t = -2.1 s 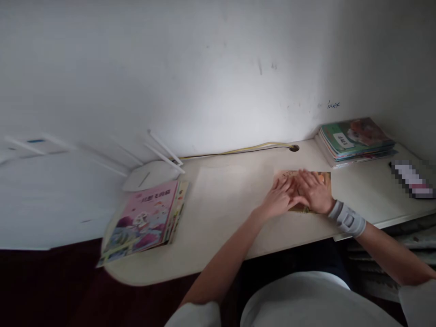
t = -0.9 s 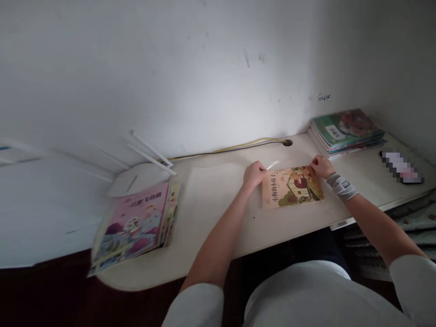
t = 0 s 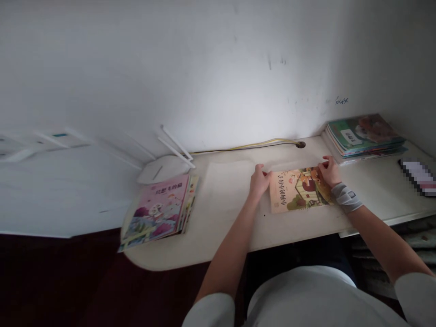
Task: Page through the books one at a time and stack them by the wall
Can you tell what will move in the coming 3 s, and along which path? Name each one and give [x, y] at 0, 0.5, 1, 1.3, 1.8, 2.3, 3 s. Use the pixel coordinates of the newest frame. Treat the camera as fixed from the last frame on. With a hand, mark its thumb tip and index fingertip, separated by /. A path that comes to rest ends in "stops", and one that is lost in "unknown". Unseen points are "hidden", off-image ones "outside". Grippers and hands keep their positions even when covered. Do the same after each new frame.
orange picture book with a house on the cover: [300, 189] [301, 188] [302, 189] [301, 191] [302, 188] [293, 196] [294, 198]
left hand: [271, 172]/[265, 167] [276, 172]/[275, 172] [277, 173]/[273, 170] [293, 176]/[289, 168] [302, 188]/[304, 189] [281, 210]/[283, 208] [294, 203]/[293, 197]
right hand: [320, 164]/[322, 157] [319, 166]/[320, 168] [314, 168]/[318, 167] [296, 178]/[293, 175] [305, 175]/[302, 171] [311, 188]/[314, 191] [314, 189]/[312, 194]

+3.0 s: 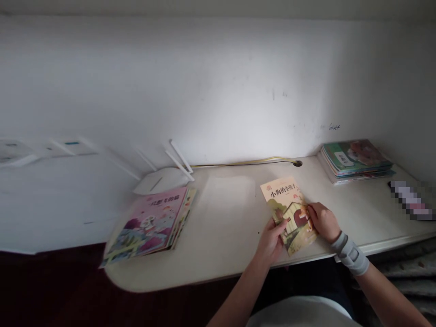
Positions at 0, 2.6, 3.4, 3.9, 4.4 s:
orange picture book with a house on the cover: [290, 214] [351, 152] stops
clear plastic book cover: hidden hidden [239, 201] [241, 207] [295, 204]
left hand: [289, 220]/[288, 215] [329, 159]/[329, 152] [244, 225]/[243, 216] [198, 232]/[198, 224] [175, 231]/[153, 232]
right hand: [309, 208]/[308, 213] [363, 147]/[360, 143] [262, 249]/[258, 223] [295, 245]/[289, 226] [290, 243]/[285, 220]

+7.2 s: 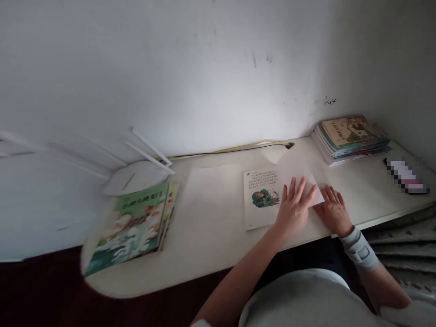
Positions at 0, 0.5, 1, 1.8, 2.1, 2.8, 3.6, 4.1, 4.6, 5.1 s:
pink picture book: [276, 193] [275, 191] [276, 193] [278, 192] [280, 192] [283, 202] [283, 202] [293, 200] [283, 204] [290, 198]
clear plastic book cover: [290, 188] [290, 188] [294, 189] [300, 189] [302, 189] [299, 199] [289, 193] stops
left hand: [302, 206]/[315, 188] [308, 204]/[312, 197] [311, 205]/[317, 196] [314, 205]/[319, 196] [315, 208]/[320, 199] [321, 217]/[326, 207] [256, 198]/[246, 182] [256, 199]/[255, 187] [242, 217]/[244, 205] [240, 219]/[244, 207]
right hand: [318, 202]/[320, 189] [322, 200]/[320, 191] [330, 203]/[322, 189] [335, 203]/[332, 182] [337, 199]/[335, 181] [328, 202]/[326, 193] [303, 206]/[305, 190] [317, 202]/[315, 188] [302, 205]/[303, 192] [312, 203]/[311, 189]

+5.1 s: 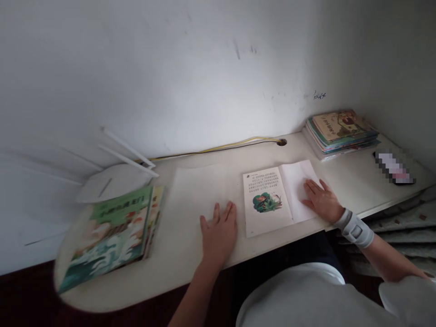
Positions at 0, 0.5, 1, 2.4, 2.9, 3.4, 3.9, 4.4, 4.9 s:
pink picture book: [282, 196] [282, 195] [287, 193] [312, 189] [313, 187] [312, 187] [312, 188] [304, 188] [307, 187]
clear plastic book cover: [275, 197] [275, 197] [275, 197] [275, 197] [275, 197] [275, 197] [275, 197] [275, 197] [250, 197]
left hand: [231, 221]/[235, 207] [240, 219]/[242, 203] [240, 220]/[245, 205] [263, 204]/[253, 184] unknown
right hand: [304, 200]/[303, 186] [267, 221]/[266, 197] [283, 215]/[283, 192] [337, 181]/[336, 170] [293, 202]/[289, 188] [324, 184]/[327, 180] [313, 181]/[305, 164] [280, 206]/[278, 187] [297, 200]/[294, 184]

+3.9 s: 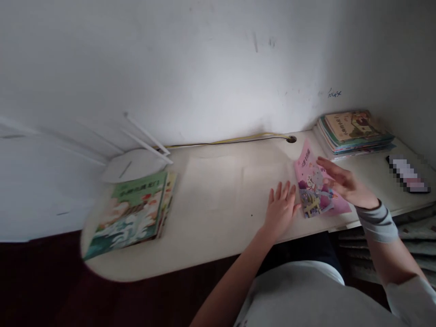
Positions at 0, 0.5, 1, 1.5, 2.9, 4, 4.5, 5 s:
pink picture book: [320, 187] [311, 187] [315, 186] [314, 187] [309, 184] [308, 180] stops
clear plastic book cover: [274, 183] [274, 183] [260, 190] [266, 187] [258, 188] [258, 188] [266, 186] [263, 180]
left hand: [298, 205]/[293, 188] [273, 203]/[273, 189] [273, 199]/[274, 191] [271, 196]/[272, 188] [276, 216]/[268, 198] [275, 216]/[269, 199] [279, 192]/[280, 195] [282, 203]/[276, 205]
right hand: [323, 181]/[315, 162] [286, 202]/[285, 183] [303, 198]/[301, 181] [298, 190]/[297, 181] [285, 221]/[281, 199] [285, 206]/[281, 190] stops

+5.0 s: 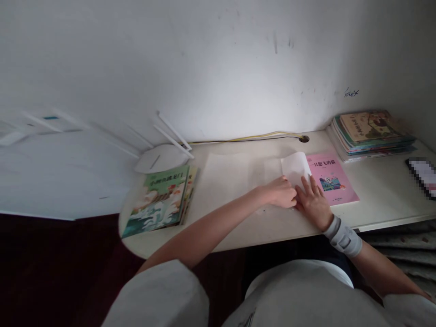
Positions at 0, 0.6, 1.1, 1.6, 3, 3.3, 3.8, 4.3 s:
pink picture book: [322, 178] [323, 178] [316, 179] [314, 182] [310, 189] [309, 188] [327, 182] [319, 194]
clear plastic book cover: [276, 177] [273, 180] [290, 183] [286, 188] [281, 191] [282, 189] [300, 177] [318, 194]
left hand: [294, 200]/[287, 202] [296, 203]/[293, 208] [315, 204]/[316, 187] [312, 204]/[311, 190] [243, 196]/[241, 189] [265, 204]/[264, 203] [291, 187]/[293, 183] [301, 177]/[288, 159]
right hand: [295, 201]/[295, 187] [301, 198]/[301, 184] [298, 162]/[298, 151] [294, 177]/[291, 161] [288, 180]/[288, 168] [302, 173]/[300, 163] [307, 209]/[313, 184] [343, 195]/[331, 195]

